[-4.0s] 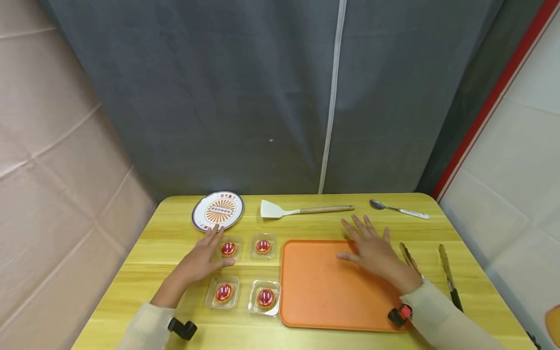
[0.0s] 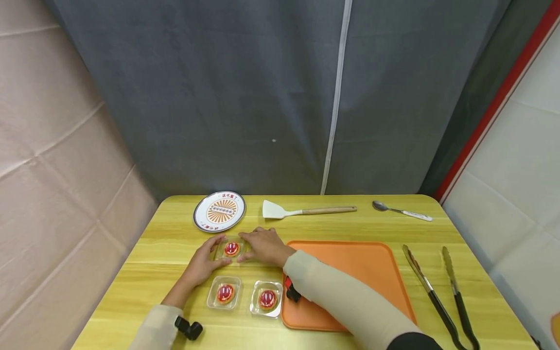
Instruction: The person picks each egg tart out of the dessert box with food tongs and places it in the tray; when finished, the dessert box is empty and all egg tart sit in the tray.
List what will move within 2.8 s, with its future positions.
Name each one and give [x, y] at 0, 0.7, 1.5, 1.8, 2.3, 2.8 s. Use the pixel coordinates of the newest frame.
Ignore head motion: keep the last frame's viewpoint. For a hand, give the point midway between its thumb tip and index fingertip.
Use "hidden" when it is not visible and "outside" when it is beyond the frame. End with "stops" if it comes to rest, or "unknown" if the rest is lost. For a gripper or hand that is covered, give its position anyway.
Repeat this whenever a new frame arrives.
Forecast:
clear plastic dessert box lid: [231, 248] [231, 248] [231, 247] [229, 243] [220, 233] [219, 239]
left hand: [226, 248] [227, 248] [225, 245] [221, 242] [213, 235] [214, 238]
right hand: [236, 249] [234, 246] [235, 245] [232, 241] [222, 235] [226, 231]

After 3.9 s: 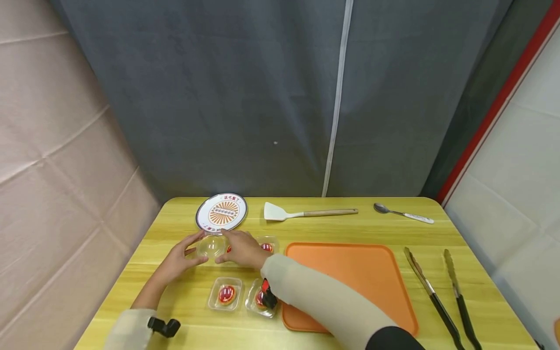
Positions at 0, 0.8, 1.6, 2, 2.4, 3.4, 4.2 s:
left hand: [203, 245] [200, 248] [199, 249] [197, 250] [190, 261] [221, 293] [225, 297]
right hand: [216, 246] [211, 249] [212, 249] [213, 246] [216, 259] [230, 295] [230, 300]

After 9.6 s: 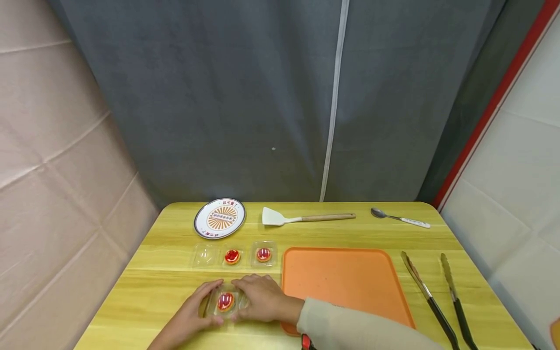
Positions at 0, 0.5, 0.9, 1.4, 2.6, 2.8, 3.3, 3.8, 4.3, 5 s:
clear plastic dessert box lid: [225, 300] [225, 301] [225, 301] [225, 300] [219, 291] [214, 288] [217, 289] [207, 289] [196, 292] [191, 296]
left hand: [223, 303] [226, 304] [226, 305] [225, 302] [219, 291] [216, 281] [215, 279] [205, 283] [190, 291] [184, 296]
right hand: [229, 304] [229, 304] [229, 303] [229, 302] [216, 290] [219, 285] [226, 269] [215, 278] [198, 289] [193, 298]

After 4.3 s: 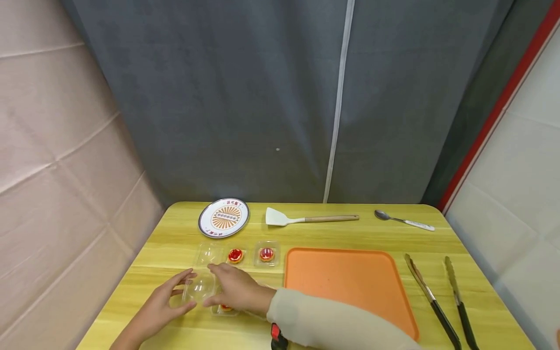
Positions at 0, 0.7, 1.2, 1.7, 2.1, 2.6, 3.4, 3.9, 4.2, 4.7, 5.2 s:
left hand: [194, 289] [188, 293] [188, 293] [189, 283] [217, 260] [251, 250] [261, 256] stops
right hand: [201, 286] [197, 296] [197, 295] [203, 290] [223, 283] [260, 268] [273, 256] stops

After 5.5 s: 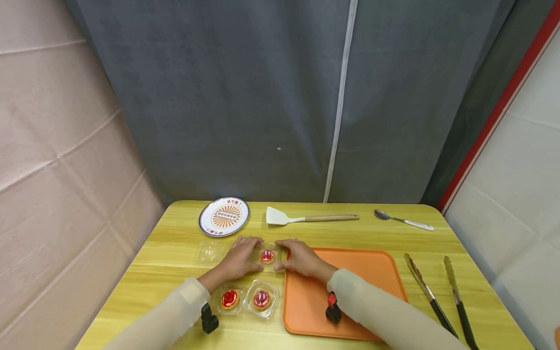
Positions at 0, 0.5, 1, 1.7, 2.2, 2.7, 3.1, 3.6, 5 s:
clear plastic dessert box lid: [267, 256] [267, 255] [267, 253] [281, 230] [292, 236] [305, 234] stops
left hand: [262, 256] [262, 256] [263, 254] [272, 236] [287, 235] [299, 232] [300, 233] [300, 233] [255, 290]
right hand: [273, 256] [273, 252] [273, 250] [288, 235] [301, 237] [311, 232] [313, 233] [314, 233] [276, 286]

